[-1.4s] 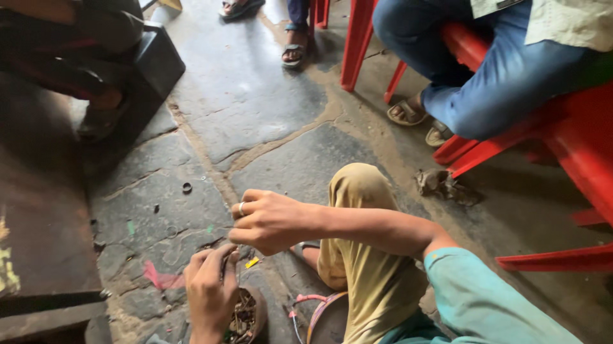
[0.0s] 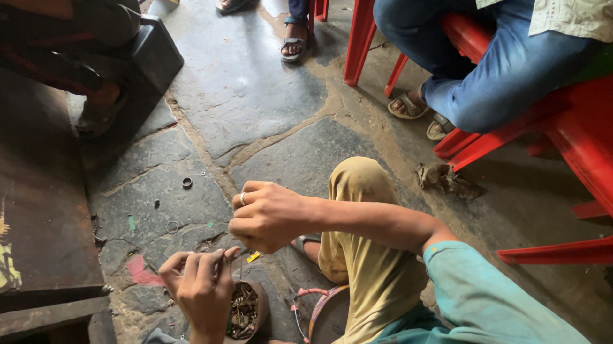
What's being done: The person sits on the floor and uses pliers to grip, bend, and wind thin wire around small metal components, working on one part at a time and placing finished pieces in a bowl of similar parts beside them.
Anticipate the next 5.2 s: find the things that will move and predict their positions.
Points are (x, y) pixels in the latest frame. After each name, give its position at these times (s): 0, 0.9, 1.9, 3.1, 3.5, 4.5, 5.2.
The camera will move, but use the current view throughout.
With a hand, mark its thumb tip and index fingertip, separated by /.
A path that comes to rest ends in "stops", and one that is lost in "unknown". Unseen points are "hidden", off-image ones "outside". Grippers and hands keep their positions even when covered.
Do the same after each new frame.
thin red wire: (145, 272) (170, 307) hidden hidden (152, 305) (135, 295) (138, 234)
small metal pliers: (239, 248) hidden (226, 242) hidden (227, 246) (228, 247) (234, 244)
left hand: (232, 251)/(222, 256) (219, 259)/(218, 240) (222, 258)/(221, 247) (230, 262)/(229, 241) (219, 254)/(219, 244) (219, 254)/(217, 243) (226, 251)/(217, 256)
right hand: (242, 236)/(251, 231) (243, 243)/(238, 237) (253, 249)/(249, 244) (254, 248)/(251, 241) (255, 248)/(247, 244) (252, 248)/(248, 244) (251, 237)/(254, 236)

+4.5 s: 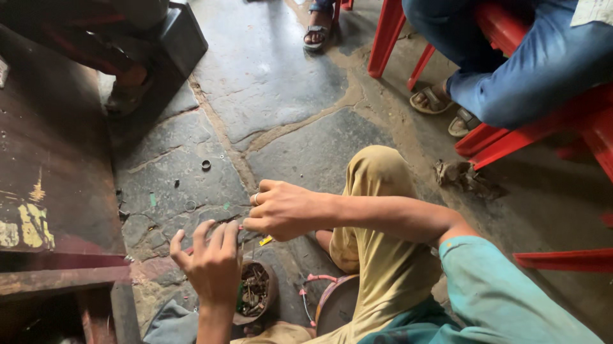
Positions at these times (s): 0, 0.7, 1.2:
thin red wire: (153, 265) (158, 208) (209, 211)

